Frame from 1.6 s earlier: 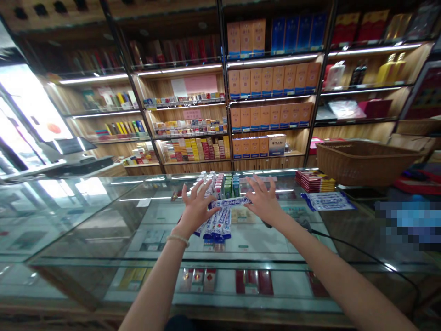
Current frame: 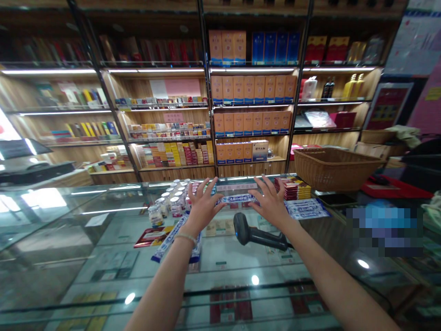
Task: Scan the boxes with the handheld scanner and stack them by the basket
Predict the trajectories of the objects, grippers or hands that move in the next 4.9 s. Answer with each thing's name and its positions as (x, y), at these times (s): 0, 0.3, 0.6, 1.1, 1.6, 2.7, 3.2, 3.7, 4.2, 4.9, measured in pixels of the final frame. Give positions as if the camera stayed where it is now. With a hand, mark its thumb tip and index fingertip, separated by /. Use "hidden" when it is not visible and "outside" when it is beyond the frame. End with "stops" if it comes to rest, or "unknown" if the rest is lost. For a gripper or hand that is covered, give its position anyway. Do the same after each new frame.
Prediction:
right hand: (250, 202)/(250, 193) (250, 201)/(250, 193) (250, 201)/(250, 198) (250, 200)/(251, 200) (250, 201)/(250, 202) (246, 205)/(247, 199) (245, 205)/(242, 197) (248, 212)/(245, 193) (249, 246)/(253, 221) (260, 237)/(257, 222)

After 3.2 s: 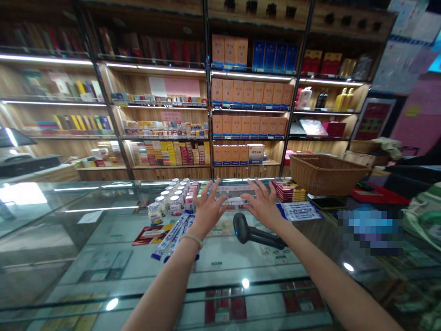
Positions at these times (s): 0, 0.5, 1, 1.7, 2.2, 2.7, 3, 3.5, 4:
left hand: (227, 205)/(226, 200) (221, 203)/(221, 199) (220, 204)/(219, 199) stops
right hand: (245, 205)/(242, 197) (248, 211)/(246, 193) (248, 245)/(252, 221) (259, 236)/(256, 222) (257, 238)/(257, 226) (257, 236)/(256, 220) (257, 235)/(256, 226) (251, 239)/(253, 229) (248, 243)/(250, 232)

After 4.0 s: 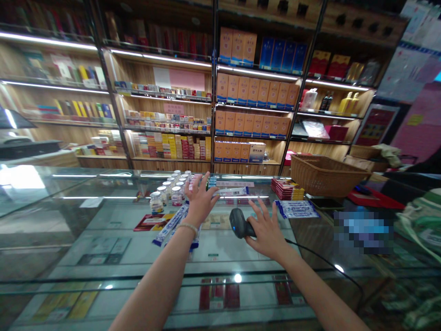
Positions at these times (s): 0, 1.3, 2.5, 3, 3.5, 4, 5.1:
blue and white candy stick pack: (232, 191) (234, 193) (239, 194) (239, 193) (240, 191) (259, 185) (312, 194)
left hand: (217, 197)/(217, 192) (223, 199)/(223, 195) (225, 198)/(225, 194) (225, 197)/(224, 193) (227, 196)/(226, 191) (240, 189)/(239, 184) (290, 198)/(289, 194)
right hand: (245, 236)/(248, 226) (242, 200)/(243, 192) (246, 198)/(245, 198) (244, 199)/(247, 190) (246, 196)/(248, 190) (262, 188)/(263, 182) (310, 197)/(311, 191)

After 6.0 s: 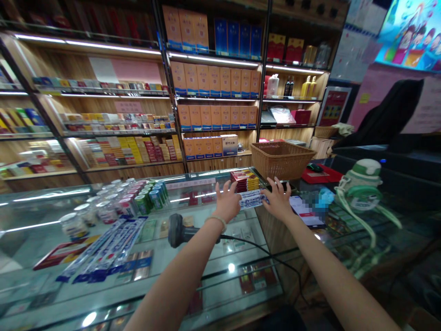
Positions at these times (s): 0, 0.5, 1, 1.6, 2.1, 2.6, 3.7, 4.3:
left hand: (238, 204)/(241, 201) (237, 204)/(241, 199) (242, 204)/(241, 188) (231, 198)/(230, 182) (205, 194)/(204, 178) (172, 200)/(172, 185) (110, 230)/(111, 212) (102, 253)/(101, 236)
right hand: (263, 199)/(261, 194) (262, 199)/(261, 194) (257, 200)/(256, 186) (251, 197)/(249, 182) (221, 193)/(218, 177) (198, 196)/(196, 180) (148, 221)/(147, 203) (130, 232)/(130, 213)

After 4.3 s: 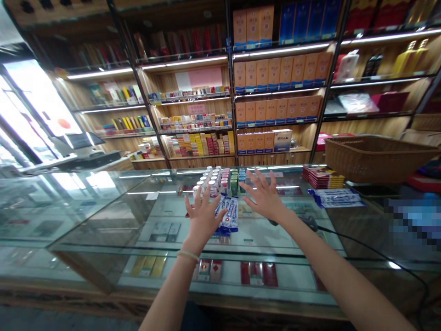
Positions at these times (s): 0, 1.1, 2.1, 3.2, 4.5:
blue and white candy stick pack: (233, 213) (230, 213) (240, 194) (270, 177) (269, 184)
left hand: (224, 208)/(221, 197) (233, 223)/(223, 220) (230, 204)/(227, 201) (257, 182)/(256, 176) (258, 186)/(256, 187)
right hand: (243, 198)/(240, 184) (239, 203)/(230, 201) (252, 191)/(251, 186) (281, 180)/(282, 173) (278, 189)/(280, 187)

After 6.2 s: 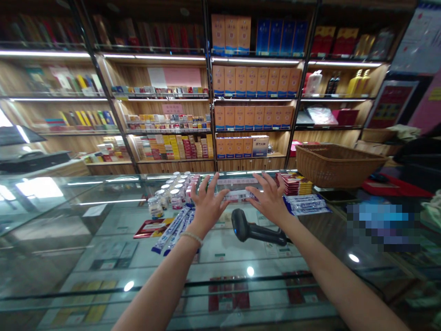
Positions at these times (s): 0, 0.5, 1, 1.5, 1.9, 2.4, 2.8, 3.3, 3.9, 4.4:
right hand: (247, 198)/(248, 189) (246, 201)/(244, 185) (248, 232)/(247, 206) (252, 241)/(253, 225) (255, 235)/(252, 222) (255, 236)/(255, 221) (255, 235)/(257, 225) (256, 234)/(255, 218) (253, 236)/(251, 225) (253, 237)/(251, 226)

